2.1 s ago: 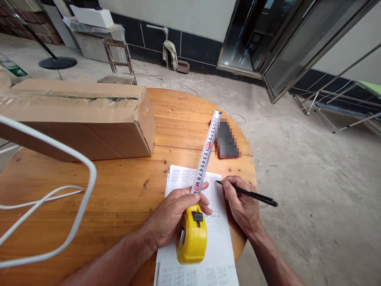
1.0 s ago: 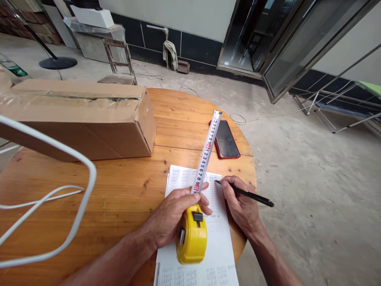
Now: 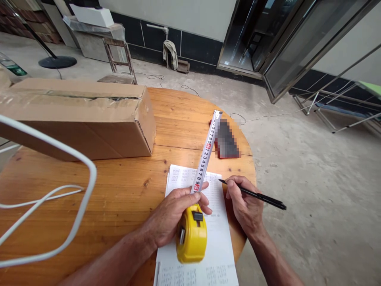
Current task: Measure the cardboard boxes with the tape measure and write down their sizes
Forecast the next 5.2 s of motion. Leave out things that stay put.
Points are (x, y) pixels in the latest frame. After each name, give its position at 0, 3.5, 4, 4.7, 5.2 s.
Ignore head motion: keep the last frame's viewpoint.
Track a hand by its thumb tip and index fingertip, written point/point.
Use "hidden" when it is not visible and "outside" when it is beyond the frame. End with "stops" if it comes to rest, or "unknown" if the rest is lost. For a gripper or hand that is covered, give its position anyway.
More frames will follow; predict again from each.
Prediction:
yellow tape measure: (192, 230) hidden (177, 193) outside outside
black pen: (253, 194) hidden hidden (244, 219) (229, 200)

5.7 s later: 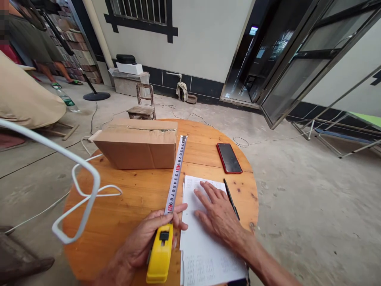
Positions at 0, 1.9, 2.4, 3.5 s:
yellow tape measure: (161, 249) outside outside outside
left hand: (175, 214)/(179, 225) (166, 277)/(177, 280) outside (166, 265)/(171, 274)
right hand: (201, 210)/(196, 193) (193, 181)/(191, 180) (210, 234)/(202, 225) (207, 240)/(199, 233)

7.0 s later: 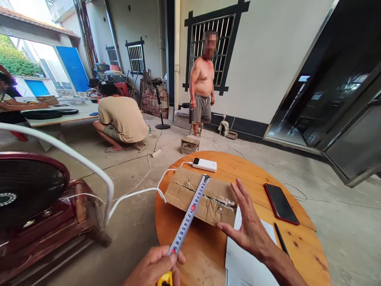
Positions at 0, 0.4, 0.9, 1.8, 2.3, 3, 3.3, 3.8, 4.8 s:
yellow tape measure: hidden (159, 274) (135, 208) (137, 197) (140, 195) (141, 190) (142, 188) (143, 188) (137, 191)
taped cardboard box: (201, 199) (202, 198) (199, 202) (196, 204) (197, 204) (198, 205) (198, 206) (199, 206) (201, 197)
right hand: (220, 221)/(233, 185) (223, 213)/(239, 182) (223, 219)/(239, 186) (222, 225)/(241, 187) (231, 217)/(239, 187) (234, 199)/(234, 187) (234, 199)/(234, 187) (234, 199)/(234, 186) (225, 220)/(241, 179)

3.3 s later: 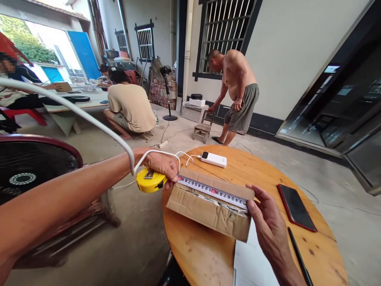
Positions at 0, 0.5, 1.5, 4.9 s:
taped cardboard box: (210, 204) (211, 204) (213, 195) (216, 171)
left hand: (179, 184)/(169, 188) (178, 184)/(172, 190) (174, 175)/(171, 184) unknown
right hand: (251, 202)/(251, 187) (251, 202)/(251, 187) (239, 222)/(260, 180) (242, 175)/(243, 159)

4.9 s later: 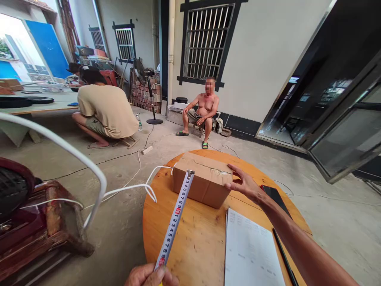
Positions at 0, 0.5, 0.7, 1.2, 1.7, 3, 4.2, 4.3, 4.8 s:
yellow tape measure: hidden hidden hidden outside (231, 267) (224, 257) stops
black pen: (285, 256) (285, 256) (285, 256) outside (319, 274) (260, 233) (259, 238) (259, 238) (254, 245)
taped cardboard box: (202, 180) (200, 171) stops
right hand: (227, 183)/(228, 165) (262, 200)/(257, 201) (286, 253)/(290, 260) outside/(300, 277) (312, 272)/(298, 255) (244, 225)/(242, 228) (240, 227)/(239, 230) (241, 227)/(238, 229) (239, 232)/(235, 229)

